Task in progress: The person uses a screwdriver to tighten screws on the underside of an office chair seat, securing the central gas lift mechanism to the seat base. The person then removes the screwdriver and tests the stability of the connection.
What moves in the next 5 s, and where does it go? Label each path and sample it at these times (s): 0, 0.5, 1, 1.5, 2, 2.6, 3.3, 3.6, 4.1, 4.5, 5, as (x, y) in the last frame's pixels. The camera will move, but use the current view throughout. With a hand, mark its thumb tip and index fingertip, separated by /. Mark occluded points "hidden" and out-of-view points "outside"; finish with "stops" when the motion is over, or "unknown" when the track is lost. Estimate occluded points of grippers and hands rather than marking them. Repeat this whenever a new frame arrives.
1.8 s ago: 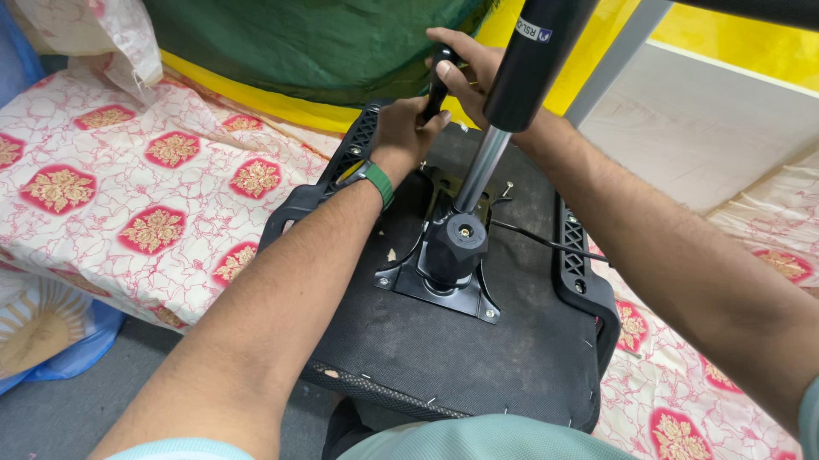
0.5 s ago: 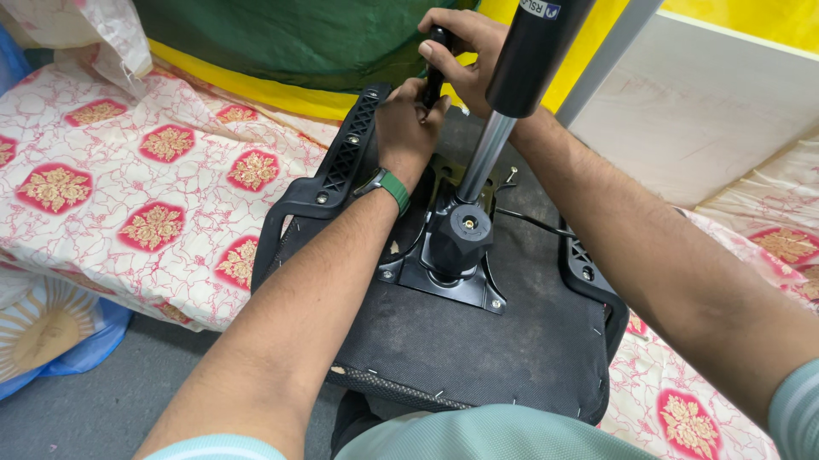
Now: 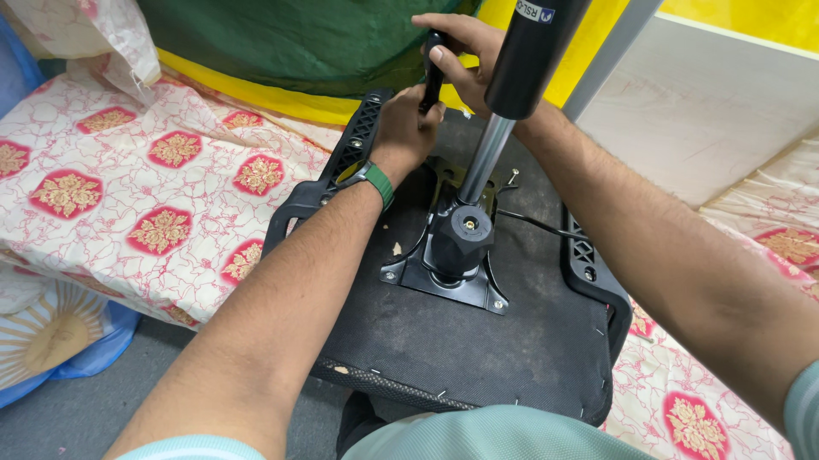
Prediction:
left hand: (437, 103)/(433, 103) (439, 107)/(427, 104) (445, 105)/(427, 106) (449, 108)/(438, 101) (449, 105)/(435, 107) (448, 104)/(435, 105) (442, 99)/(440, 103) (444, 93)/(431, 96) (442, 122)/(418, 126) (418, 168)/(416, 156) (419, 164)/(418, 151)
right hand: (436, 50)/(421, 15) (413, 62)/(420, 25) (421, 65)/(437, 27) (423, 65)/(435, 31) (433, 63)/(437, 41) (438, 69)/(426, 33) (432, 69)/(420, 21) (423, 66)/(430, 26) (429, 60)/(422, 19) (416, 67)/(431, 32) (438, 55)/(433, 32)

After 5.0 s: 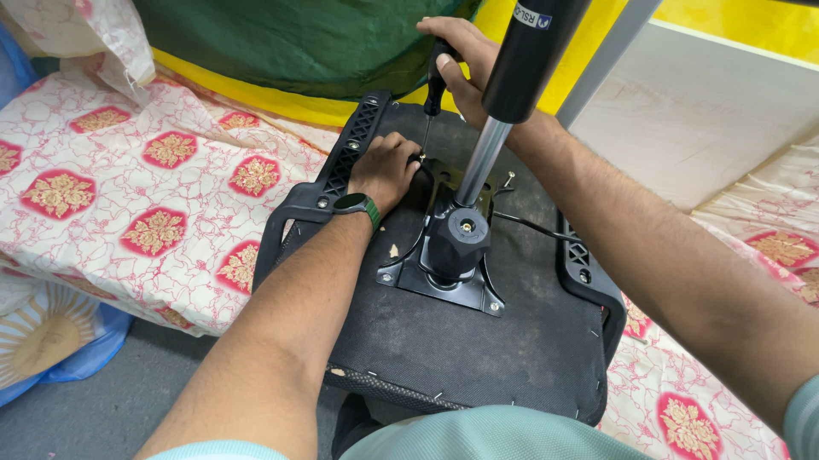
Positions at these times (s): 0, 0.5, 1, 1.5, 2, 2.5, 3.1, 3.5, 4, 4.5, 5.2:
black-handled screwdriver: (434, 97) (439, 99) (438, 98) (434, 98) (435, 96) (440, 96) (451, 101) (439, 101) (436, 99) (431, 104) (428, 94)
right hand: (437, 56)/(431, 34) (430, 54)/(435, 38) (429, 62)/(431, 31) (429, 60)/(427, 38) (441, 65)/(427, 28) (441, 61)/(437, 23) (456, 66)/(455, 36) (431, 73)/(429, 48) (438, 61)/(437, 52) (416, 73)/(419, 40) (436, 56)/(415, 18)

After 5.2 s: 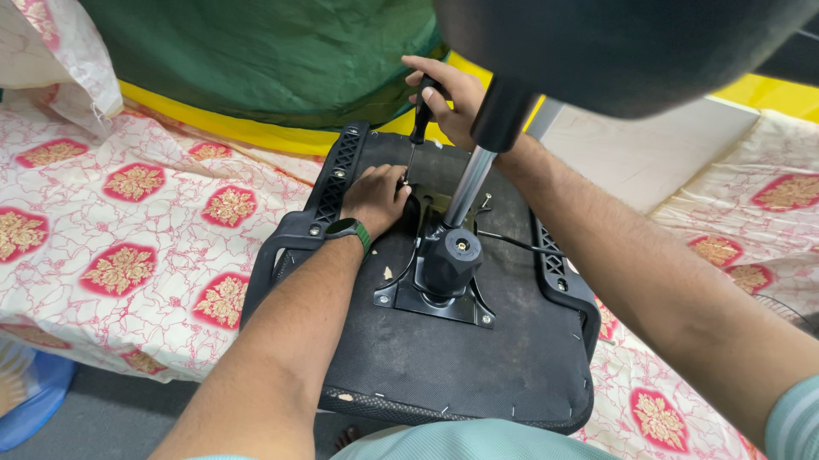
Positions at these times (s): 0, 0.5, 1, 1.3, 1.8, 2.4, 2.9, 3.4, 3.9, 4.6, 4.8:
black-handled screwdriver: (420, 125) (417, 131) (413, 127) (414, 127) (412, 132) (410, 138) (413, 139) (417, 133) (423, 135) (413, 132) (412, 128)
left hand: (407, 189)/(404, 171) (408, 191)/(404, 172) (407, 190)/(404, 172) (407, 188)/(401, 172) (458, 125)/(428, 83) (593, 80)/(547, 48) (504, 39)/(484, 101) (396, 172)/(399, 158) (411, 184)/(404, 177) (412, 176)/(404, 176) (411, 173)/(405, 175)
right hand: (427, 92)/(408, 58) (415, 96)/(410, 70) (426, 96)/(408, 57) (426, 95)/(409, 58) (424, 98)/(408, 66) (418, 109)/(408, 65) (429, 105)/(421, 81) (432, 105)/(414, 79) (421, 109)/(424, 89) (398, 114)/(411, 86) (406, 110)/(408, 71)

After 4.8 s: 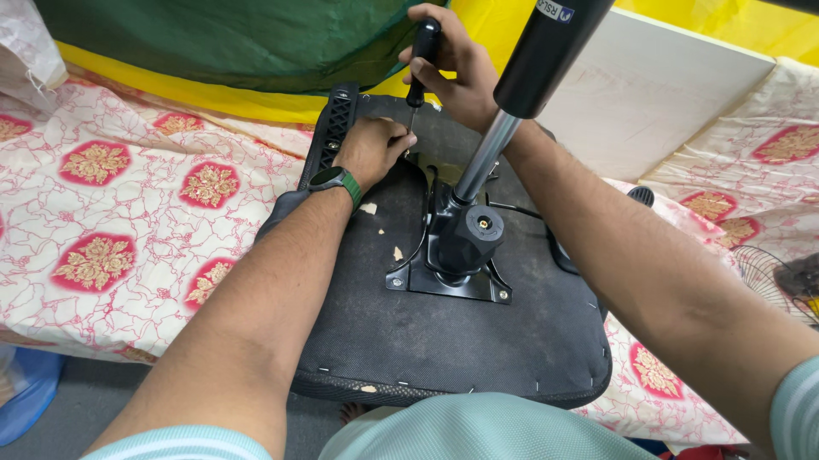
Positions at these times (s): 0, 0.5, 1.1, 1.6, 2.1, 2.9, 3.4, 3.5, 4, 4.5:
right hand: (415, 66)/(417, 18) (401, 68)/(413, 54) (405, 100)/(408, 79) (411, 103)/(404, 88) (411, 97)/(401, 82) (411, 100)/(401, 88) (407, 103)/(407, 91) (410, 101)/(403, 87) (402, 109)/(415, 101) (404, 98)/(399, 90)

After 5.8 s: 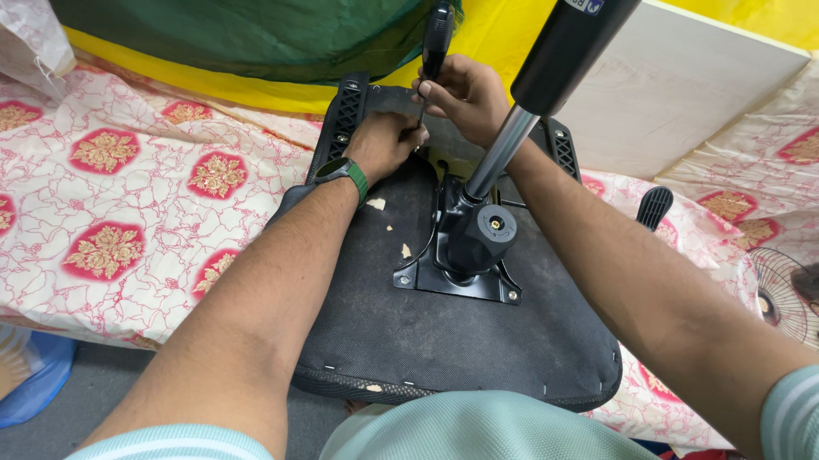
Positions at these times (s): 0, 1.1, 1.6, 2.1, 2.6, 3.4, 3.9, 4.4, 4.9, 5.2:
right hand: (424, 87)/(423, 76) (422, 96)/(408, 80) (415, 89)/(415, 73) (412, 90)/(423, 80) (409, 93)/(417, 85) (410, 96)/(426, 90) (410, 96)/(424, 93) (419, 91)/(418, 80) (422, 91)/(414, 78) (414, 97)/(426, 90)

